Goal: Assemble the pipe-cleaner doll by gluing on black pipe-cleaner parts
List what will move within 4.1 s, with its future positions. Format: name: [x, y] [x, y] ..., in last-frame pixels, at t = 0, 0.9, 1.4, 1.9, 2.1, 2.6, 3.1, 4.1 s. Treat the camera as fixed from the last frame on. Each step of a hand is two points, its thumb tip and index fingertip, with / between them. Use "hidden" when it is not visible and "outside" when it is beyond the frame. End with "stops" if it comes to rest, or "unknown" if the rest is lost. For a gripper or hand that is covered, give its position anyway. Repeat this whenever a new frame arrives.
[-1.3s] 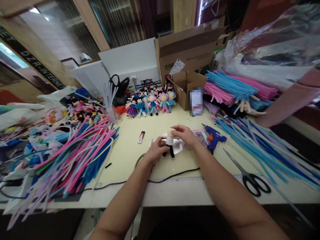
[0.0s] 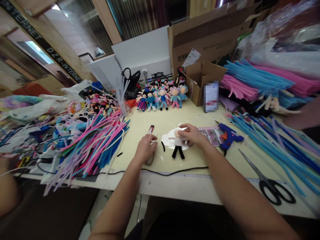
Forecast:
pipe-cleaner doll with white top and black legs: [178, 142] [178, 141] [177, 137] [176, 138] [176, 139] [175, 138] [178, 135] [176, 134]
scissors with grey-beige handles: [150, 154] [144, 151] stops
left hand: [155, 143]/[156, 140] [175, 136]/[174, 138] [174, 134]/[172, 136] [174, 134]/[172, 136] [173, 134]/[172, 136] [172, 134]/[171, 136] [171, 130]/[173, 132] [170, 132]/[171, 129]

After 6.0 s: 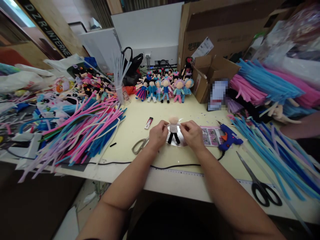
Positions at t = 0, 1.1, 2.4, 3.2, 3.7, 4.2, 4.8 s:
pipe-cleaner doll with white top and black legs: [174, 129] [173, 123] [173, 122] [169, 118] [170, 119] [172, 121] [175, 123]
left hand: [165, 128]/[169, 125] [171, 129]/[170, 130] [175, 132]/[172, 125] [172, 128]/[170, 122] [173, 129]/[172, 122] [175, 130]/[173, 123] [177, 133]/[176, 127]
right hand: [182, 126]/[179, 128] [176, 131]/[175, 130] [174, 130]/[174, 129] [191, 113]/[190, 111] [208, 102]/[220, 88] [231, 102]/[229, 103] [298, 159]/[301, 156]

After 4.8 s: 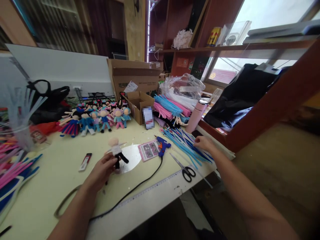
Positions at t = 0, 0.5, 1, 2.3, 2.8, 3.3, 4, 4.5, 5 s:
pipe-cleaner doll with white top and black legs: [117, 151] [117, 150] [117, 151] [116, 150] [114, 150] [118, 146] [124, 152] [128, 155] [130, 156]
right hand: [194, 145]/[195, 143] [198, 135]/[197, 136] [195, 139]/[194, 140] [183, 131]/[185, 130] [200, 132]/[201, 134] [225, 205]/[226, 206] [213, 193]/[213, 192] unknown

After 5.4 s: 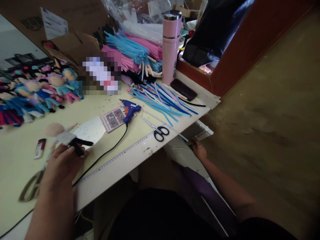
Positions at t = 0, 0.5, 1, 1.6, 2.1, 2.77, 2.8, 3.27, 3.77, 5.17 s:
pipe-cleaner doll with white top and black legs: [66, 138] [59, 141] [30, 133] [68, 135] [57, 134] [58, 133] [57, 133] [54, 135] [51, 137] [50, 138]
single light-blue pipe cleaner: hidden hidden hidden hidden hidden hidden hidden hidden [138, 105] [134, 125]
left hand: [80, 145]/[74, 143] [72, 149]/[71, 143] [49, 143]/[56, 132] [74, 142]/[77, 134] [68, 141]/[72, 134] [67, 142]/[73, 133] [67, 142]/[72, 133] [65, 143]/[69, 135] [62, 146]/[64, 137] [60, 147]/[63, 133]
right hand: [193, 145]/[192, 140] [208, 148]/[212, 151] [164, 117]/[169, 114] [91, 127]/[97, 129] [103, 130]/[104, 131] [146, 104]/[149, 105] [147, 104]/[150, 105] [150, 96]/[149, 96] [125, 97]/[128, 95] [116, 118]/[122, 109]

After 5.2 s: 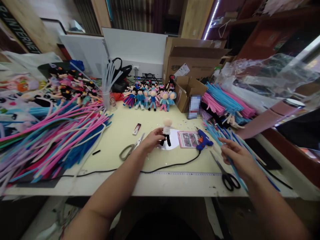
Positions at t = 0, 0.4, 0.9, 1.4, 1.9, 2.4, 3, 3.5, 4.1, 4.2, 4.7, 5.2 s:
pipe-cleaner doll with white top and black legs: [166, 131] [157, 130] [140, 134] [144, 135] [145, 139] stops
scissors with grey-beige handles: [132, 149] [132, 149] [132, 149] [132, 149] [132, 149] [132, 149] [132, 149] [127, 144] [134, 145] [151, 160] [154, 167] [143, 152]
single light-blue pipe cleaner: [230, 162] [197, 167] [188, 173] [185, 171] [186, 174] [186, 175] [188, 172] [188, 171] [186, 159] [183, 158] [186, 162] [185, 160]
short black pipe-cleaner piece: hidden [150, 148] [150, 148] [150, 148] [150, 148] [150, 148] [140, 148] [122, 148] [102, 149] [95, 149] stops
left hand: [165, 139]/[168, 131] [156, 137]/[156, 128] [141, 142]/[138, 134] [142, 140]/[140, 131] [141, 137]/[138, 130] [131, 135]/[130, 132] [136, 144]/[138, 142] [128, 131]/[129, 131] [140, 133]/[139, 131] [153, 143]/[151, 140] [161, 153]/[157, 150] [152, 149]/[150, 148]
right hand: [219, 147]/[217, 141] [192, 155]/[193, 151] [186, 159]/[185, 152] [185, 158]/[185, 151] [187, 160]/[186, 153] [187, 161]/[186, 153] [187, 162]/[187, 153] [186, 161]/[187, 153] [178, 145]/[174, 144] [165, 141]/[163, 140] [169, 133]/[169, 138] [189, 77]/[198, 76]

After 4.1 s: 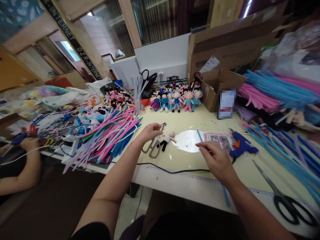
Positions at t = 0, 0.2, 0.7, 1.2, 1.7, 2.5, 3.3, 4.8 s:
scissors with grey-beige handles: [154, 143] [164, 153] [169, 162] [165, 154] [145, 148] [138, 148] [138, 148] [144, 152]
left hand: [163, 133]/[162, 131] [173, 142]/[172, 140] [181, 153]/[178, 149] [173, 149]/[172, 147] [153, 137]/[152, 132] [211, 112]/[210, 112] [216, 90]/[212, 99] [148, 145]/[147, 142]
right hand: [200, 147]/[196, 145] [184, 141]/[184, 140] [189, 133]/[189, 139] [215, 70]/[230, 65] [250, 108]/[248, 99] [304, 198]/[298, 193] [302, 205]/[296, 196] [248, 186]/[242, 177]

